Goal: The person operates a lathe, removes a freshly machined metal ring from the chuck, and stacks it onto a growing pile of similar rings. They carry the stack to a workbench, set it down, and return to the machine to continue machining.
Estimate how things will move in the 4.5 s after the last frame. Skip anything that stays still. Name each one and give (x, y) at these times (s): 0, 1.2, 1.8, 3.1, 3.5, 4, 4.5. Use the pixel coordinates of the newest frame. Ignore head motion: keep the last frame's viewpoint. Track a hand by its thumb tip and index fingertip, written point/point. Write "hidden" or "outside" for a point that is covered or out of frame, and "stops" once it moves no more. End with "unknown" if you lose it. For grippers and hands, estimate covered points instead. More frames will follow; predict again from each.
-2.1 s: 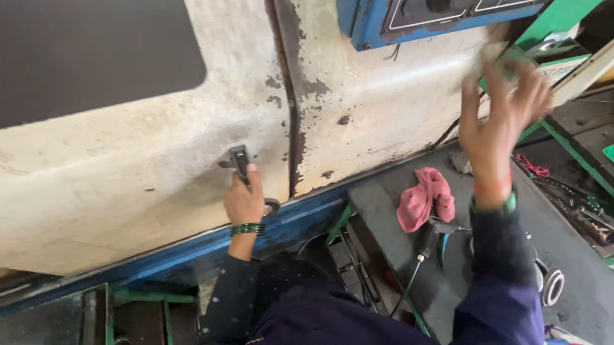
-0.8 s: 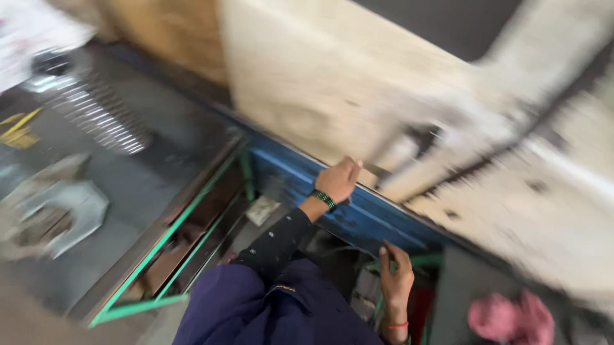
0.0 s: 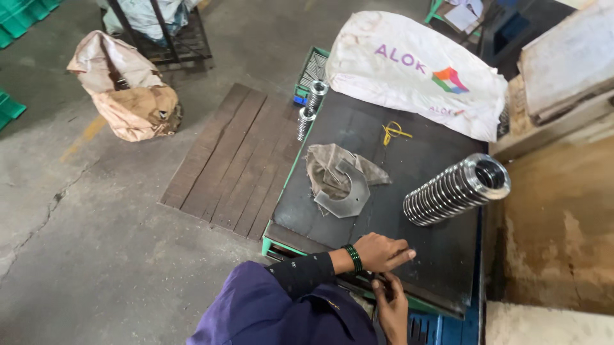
tall stack of shiny metal rings: (456, 190) (463, 188) (464, 187) (442, 213) (436, 220) (433, 225) (421, 237)
left hand: (411, 255)/(400, 253) (339, 227)/(338, 219) (351, 229)/(350, 221) (414, 184)/(408, 199) (418, 188)/(399, 202) (419, 182)/(412, 196) (397, 195)/(394, 205)
right hand: (377, 281)/(381, 271) (479, 189)/(486, 177) (476, 187)/(486, 177) (454, 202)/(440, 201) (445, 201)/(432, 200) (443, 214)/(432, 212) (433, 233)/(423, 232)

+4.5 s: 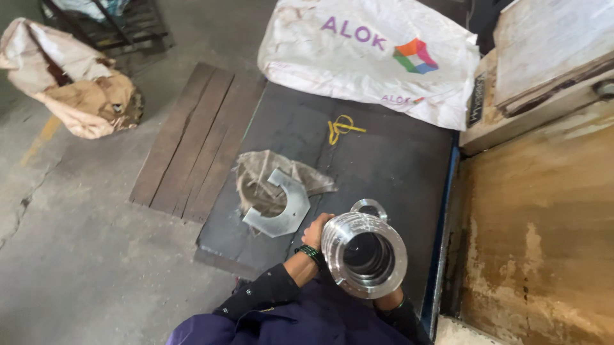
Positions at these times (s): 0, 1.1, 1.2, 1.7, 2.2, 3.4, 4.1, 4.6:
tall stack of shiny metal rings: (364, 254) (104, 313) (93, 304) (78, 216) (97, 132) (203, 99) (244, 133) (254, 144)
left hand: (329, 215)/(332, 222) (88, 273)/(104, 271) (90, 269)/(99, 264) (82, 175)/(96, 180) (109, 92)/(116, 97) (229, 92)/(230, 98) (260, 126)/(261, 131) (270, 136)/(273, 142)
right hand: (376, 249)/(365, 248) (74, 273)/(68, 279) (69, 252)/(55, 261) (72, 176)/(80, 165) (109, 94)/(105, 92) (234, 79)/(228, 71) (261, 118)/(257, 115) (263, 134)/(266, 132)

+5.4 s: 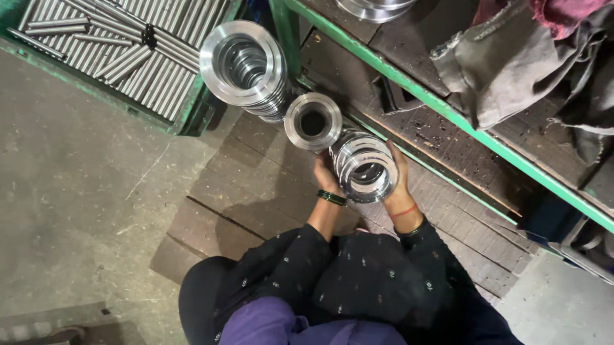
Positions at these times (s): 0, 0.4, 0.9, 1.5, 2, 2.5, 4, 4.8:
tall stack of shiny metal rings: (364, 167) (363, 171) (353, 175) (348, 169) (346, 170) (341, 178) (315, 201) (315, 201)
small bunch of shiny metal rings: hidden hidden hidden hidden (368, 164) (376, 159) (328, 103) (329, 102)
left hand: (320, 150)/(333, 137) (330, 156)/(344, 148) (330, 154)/(344, 146) (336, 154)/(343, 144) (338, 150)/(344, 146) (335, 144)/(344, 135) (312, 143)/(321, 139) (306, 132)/(322, 125)
right hand: (392, 132)/(370, 131) (398, 138)/(375, 133) (392, 143)/(378, 137) (386, 129)/(374, 136) (358, 197)/(349, 170) (367, 193)/(361, 176) (319, 156)/(323, 132) (330, 145)/(324, 131)

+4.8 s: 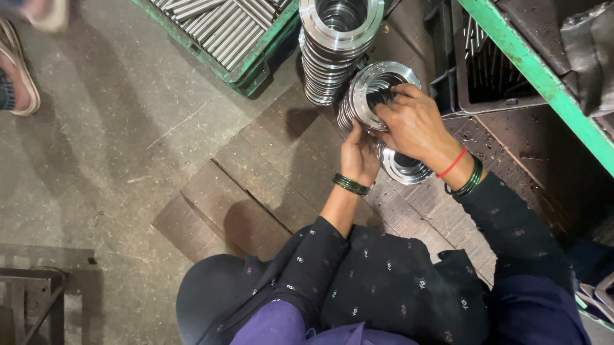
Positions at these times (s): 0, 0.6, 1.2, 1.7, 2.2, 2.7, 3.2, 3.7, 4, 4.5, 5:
small bunch of shiny metal rings: hidden hidden hidden (411, 155) (413, 150) (414, 147) (454, 134) (401, 85) (395, 85) stops
left hand: (354, 119)/(371, 116) (347, 111)/(367, 108) (347, 112)/(365, 107) (344, 123)/(356, 116) (345, 128)/(355, 123) (353, 127)/(362, 126) (352, 117)/(349, 101) (353, 117)/(352, 99) (357, 120)/(351, 104) (340, 110)/(347, 88) (346, 112)/(343, 93)
right hand: (384, 133)/(383, 115) (371, 130)/(375, 106) (366, 129)/(372, 105) (391, 184)/(404, 159) (394, 177)/(403, 164) (403, 173)/(406, 168) (436, 167)/(448, 148) (407, 123)/(397, 104) (400, 125)/(391, 104) (390, 135)/(394, 110) (451, 57)/(428, 46)

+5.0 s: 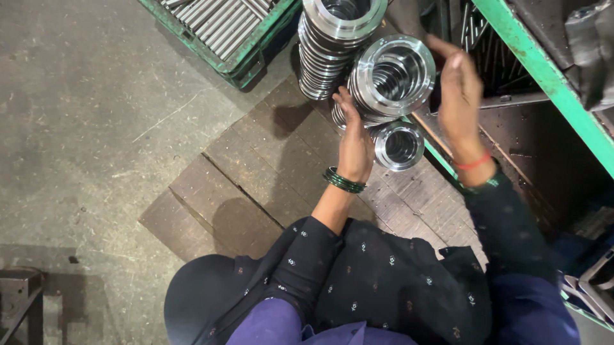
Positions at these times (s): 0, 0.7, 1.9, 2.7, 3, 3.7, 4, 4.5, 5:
shiny metal ring: hidden hidden hidden (401, 142) (439, 136) (408, 73) stops
shiny metal ring: hidden hidden hidden (410, 141) (451, 137) (413, 70) (415, 72) (473, 128) (400, 148)
left hand: (343, 106)/(339, 87) (350, 107)/(342, 88) (356, 109)/(345, 89) (352, 102)/(347, 78) (357, 102)/(351, 75) (358, 103)/(355, 72) (363, 102)/(356, 73) (377, 105)/(355, 73) (373, 105)/(354, 74)
right hand: (451, 51)/(427, 39) (446, 61)/(422, 57) (467, 76)/(442, 56) (401, 164)/(403, 153) (436, 166)/(444, 148) (413, 112)/(409, 91) (403, 126)/(409, 96) (454, 166)/(474, 151) (388, 174)/(394, 161)

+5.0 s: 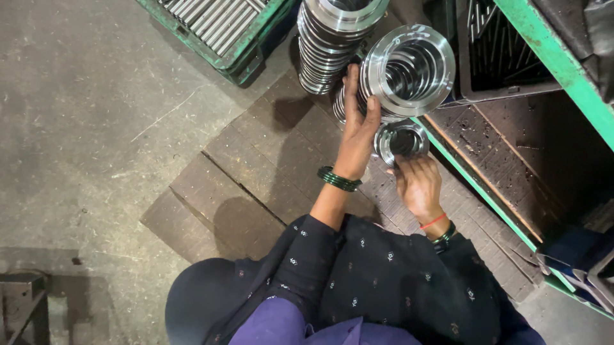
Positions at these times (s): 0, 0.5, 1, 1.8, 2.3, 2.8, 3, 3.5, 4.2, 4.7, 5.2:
left hand: (375, 101)/(354, 68) (366, 99)/(353, 68) (366, 99)/(350, 67) (362, 105)/(348, 71) (303, 105)/(305, 71) unknown
right hand: (391, 170)/(397, 156) (418, 146)/(459, 83) (386, 132)/(421, 66) (385, 133)/(426, 64) (398, 140)/(452, 73) (394, 246)/(373, 204) (426, 316)/(393, 260) unknown

